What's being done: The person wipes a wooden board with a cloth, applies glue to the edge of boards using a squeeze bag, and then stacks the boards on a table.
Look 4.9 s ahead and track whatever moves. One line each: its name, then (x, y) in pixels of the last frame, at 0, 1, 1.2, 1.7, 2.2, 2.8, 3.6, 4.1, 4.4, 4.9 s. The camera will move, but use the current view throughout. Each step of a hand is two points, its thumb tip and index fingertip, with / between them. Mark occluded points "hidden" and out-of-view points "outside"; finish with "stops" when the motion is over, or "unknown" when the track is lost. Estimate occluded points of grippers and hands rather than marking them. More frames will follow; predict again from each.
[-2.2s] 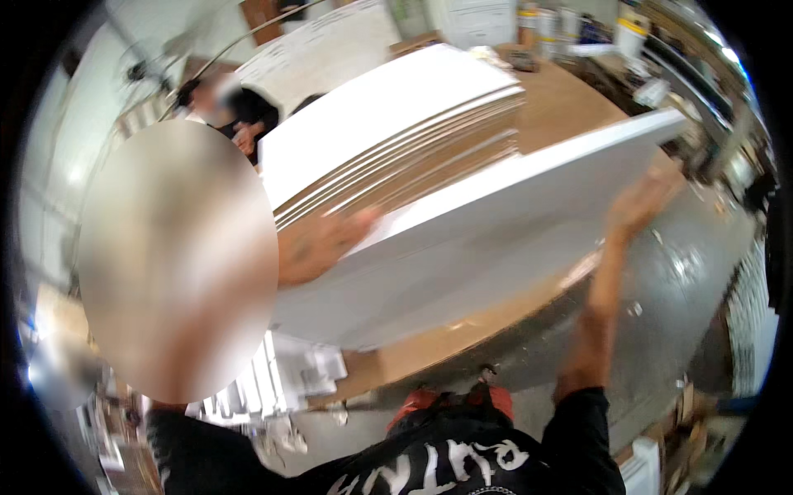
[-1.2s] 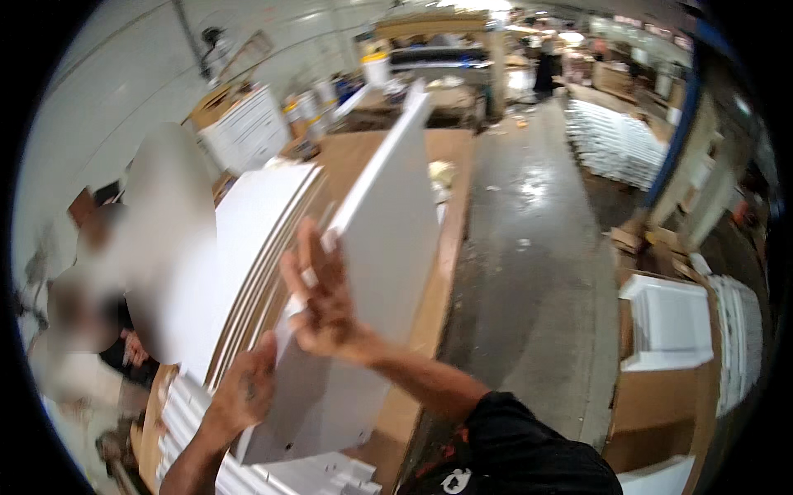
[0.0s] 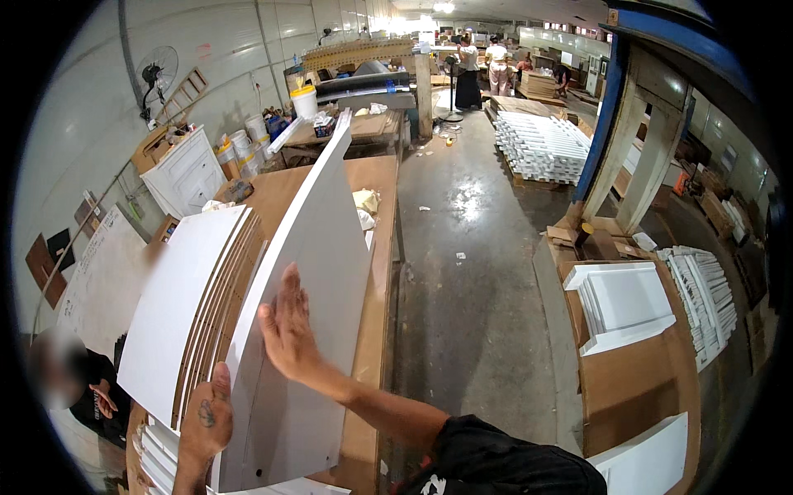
white wooden panel with side rails: (304, 309) (279, 320) (264, 366) (263, 374) (246, 403) (246, 406) (264, 380) (279, 303) (279, 303) (280, 356)
left hand: (221, 365)/(221, 413) (243, 393)/(241, 375) (227, 382)/(238, 384) (211, 382)/(237, 428) (209, 382)/(232, 444) (211, 380)/(237, 438) (214, 398)/(227, 436) (242, 398)/(210, 404) (282, 353)/(226, 348) (272, 350)/(223, 352)
right hand: (259, 322)/(288, 279) (272, 393)/(286, 339) (310, 388)/(289, 356) (273, 448)/(260, 408) (266, 468)/(245, 434) (269, 479)/(244, 445) (379, 374)/(369, 356) (379, 318)/(379, 303) (371, 293)/(366, 293) (286, 308)/(236, 282)

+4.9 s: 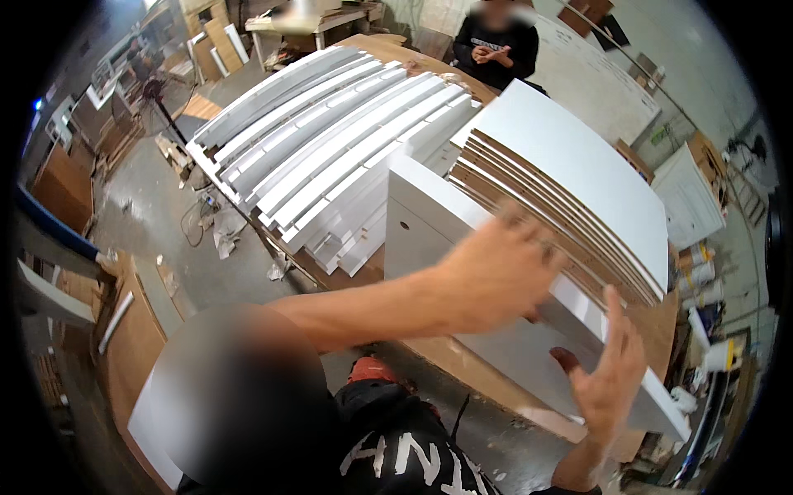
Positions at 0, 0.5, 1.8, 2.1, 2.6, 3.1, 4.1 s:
white wooden panel with side rails: (520, 316) (431, 264) (434, 232) (491, 245) (537, 319) (584, 355) (583, 356)
left hand: (531, 308)/(549, 245) (395, 240)/(415, 178) (445, 253)/(434, 177) (451, 241)/(428, 177) (381, 182)/(379, 163) (313, 150)/(316, 140) (579, 407)/(597, 390)
right hand: (567, 346)/(619, 295) (432, 265)/(466, 187) (437, 233)/(471, 169) (477, 267)/(502, 176) (641, 391)/(676, 383) (647, 432)/(632, 431) (635, 411)/(629, 394)

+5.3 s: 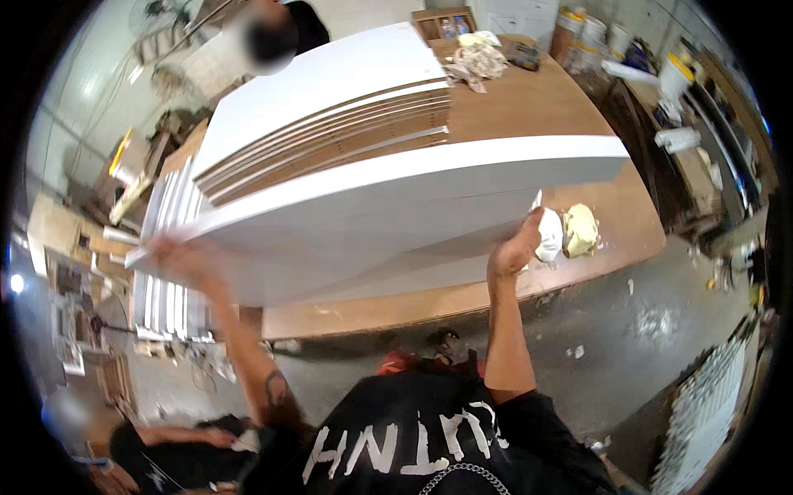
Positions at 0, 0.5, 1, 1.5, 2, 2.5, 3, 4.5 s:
white wooden panel with side rails: (378, 229) (373, 238) (272, 283) (248, 312) (266, 299) (184, 392) (172, 489) outside
left hand: (233, 240)/(197, 232) (317, 246)/(280, 227) (141, 331)/(142, 320) (139, 311)/(152, 290) (159, 301)/(184, 288) (161, 445)/(164, 422) outside outside
right hand: (547, 219)/(530, 203) (497, 219)/(489, 220) (500, 202)/(492, 205) (278, 222)/(280, 226) (186, 316)/(190, 317) (155, 377)/(160, 373) (123, 387)/(127, 382) outside

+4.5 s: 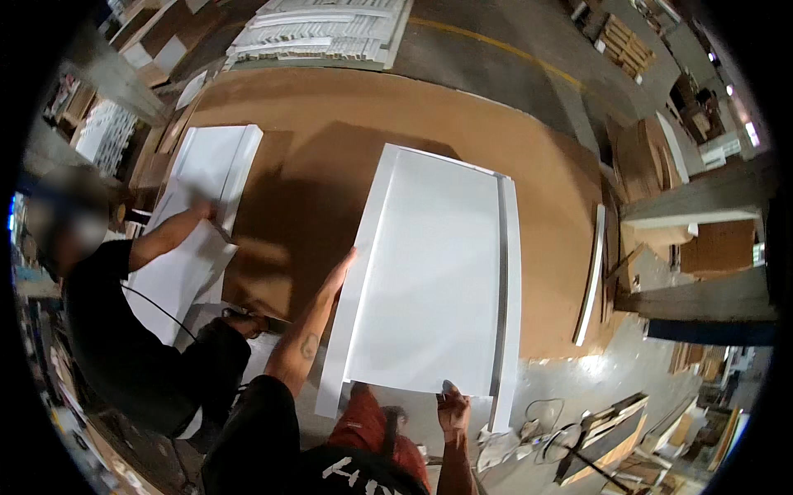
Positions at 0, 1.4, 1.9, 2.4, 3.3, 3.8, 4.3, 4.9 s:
white wooden panel with side rails: (428, 285) hidden hidden hidden hidden hidden hidden (435, 255)
white wiping cloth: outside outside outside outside (104, 467) (79, 406) (105, 377) (118, 409)
left hand: (354, 250)/(359, 251) outside (161, 490)/(157, 488) outside unknown
right hand: (460, 392)/(458, 382) (316, 427)/(317, 428) (231, 483)/(234, 474) outside/(151, 493) unknown

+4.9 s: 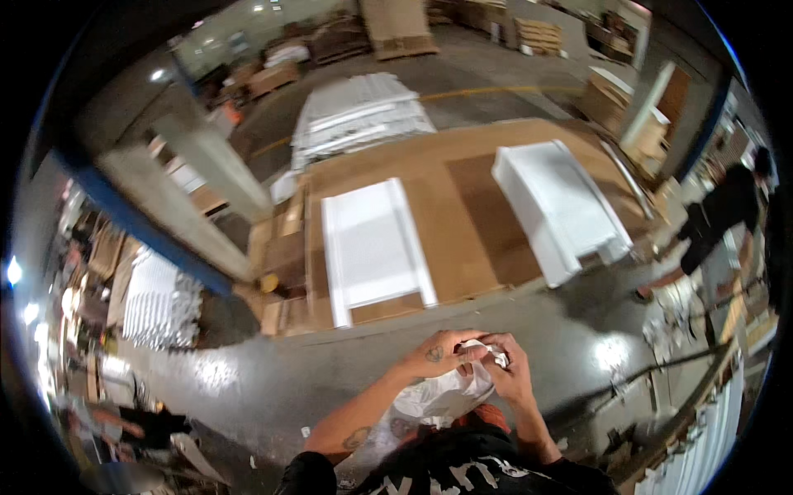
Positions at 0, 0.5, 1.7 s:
white wiping cloth: (446, 390) (605, 297) (567, 186)
left hand: (483, 351)/(489, 337) (597, 293)/(596, 299) (505, 169)/(498, 180)
right hand: (484, 360)/(486, 345) (603, 307)/(605, 297) (546, 182)/(544, 178)

